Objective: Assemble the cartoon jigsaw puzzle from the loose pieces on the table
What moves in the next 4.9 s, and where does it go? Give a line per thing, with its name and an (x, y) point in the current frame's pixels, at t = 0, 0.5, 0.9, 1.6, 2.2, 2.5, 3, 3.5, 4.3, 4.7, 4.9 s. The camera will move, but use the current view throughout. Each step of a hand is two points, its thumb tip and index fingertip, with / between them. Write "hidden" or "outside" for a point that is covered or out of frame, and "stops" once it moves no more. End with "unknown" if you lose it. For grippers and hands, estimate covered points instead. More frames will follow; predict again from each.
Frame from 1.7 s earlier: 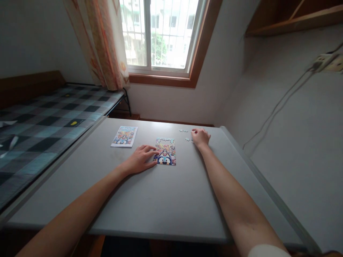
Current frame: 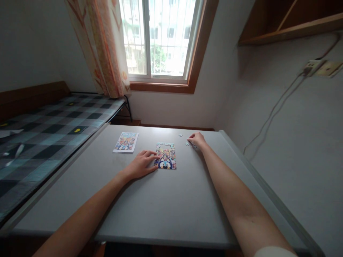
small pale blue jigsaw piece: (188, 140) (187, 135) (172, 139) (172, 143) (170, 143) (164, 144) (163, 147) stops
right hand: (189, 140)/(189, 140) (187, 136)/(188, 135) (175, 139)/(175, 138) (173, 143)/(174, 142) (172, 143)/(171, 143) (167, 145)/(164, 145) (166, 147)/(162, 148) stops

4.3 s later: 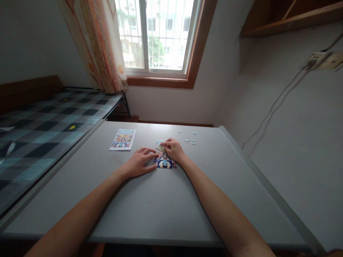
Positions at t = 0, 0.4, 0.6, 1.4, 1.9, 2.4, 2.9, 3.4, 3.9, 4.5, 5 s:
right hand: (164, 145)/(160, 145) (164, 146)/(160, 145) (165, 146)/(160, 145) (166, 146)/(159, 141) (173, 143)/(166, 140) (174, 143)/(168, 141) (172, 144)/(168, 145) stops

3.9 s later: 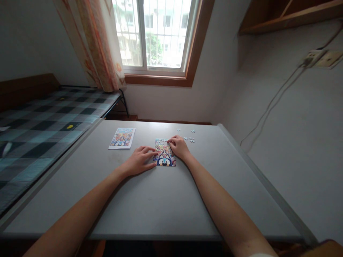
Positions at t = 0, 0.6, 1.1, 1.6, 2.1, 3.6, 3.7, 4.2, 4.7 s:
right hand: (171, 143)/(167, 143) (171, 143)/(167, 143) (171, 143)/(167, 143) (177, 139)/(173, 136) (187, 135)/(193, 131) (185, 136)/(189, 134) (188, 135)/(191, 132) (185, 134)/(188, 131) (198, 134)/(196, 131)

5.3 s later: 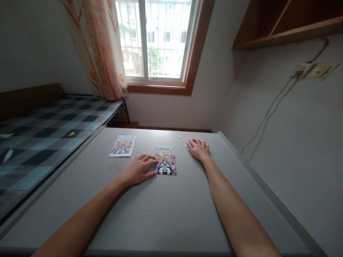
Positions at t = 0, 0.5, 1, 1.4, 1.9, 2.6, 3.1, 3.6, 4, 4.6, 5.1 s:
right hand: (188, 143)/(189, 139) (194, 142)/(194, 142) (195, 144)/(194, 143) (195, 144)/(195, 144) (195, 143)/(196, 142) (197, 141)/(197, 141) (195, 141)/(195, 140) (195, 142)/(194, 141) stops

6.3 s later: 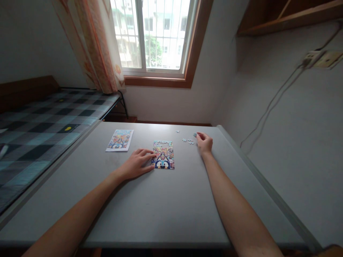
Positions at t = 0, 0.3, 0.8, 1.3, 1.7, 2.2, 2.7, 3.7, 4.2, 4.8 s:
small pale blue jigsaw piece: (195, 135) (194, 134) (194, 135) (193, 135) (193, 135) (193, 135) (193, 135) (164, 144) stops
right hand: (197, 135)/(196, 133) (197, 135)/(196, 133) (196, 135)/(194, 134) (195, 135)/(194, 134) (195, 136)/(194, 135) (195, 136)/(194, 134) (195, 136)/(193, 135) (165, 144)/(163, 144) stops

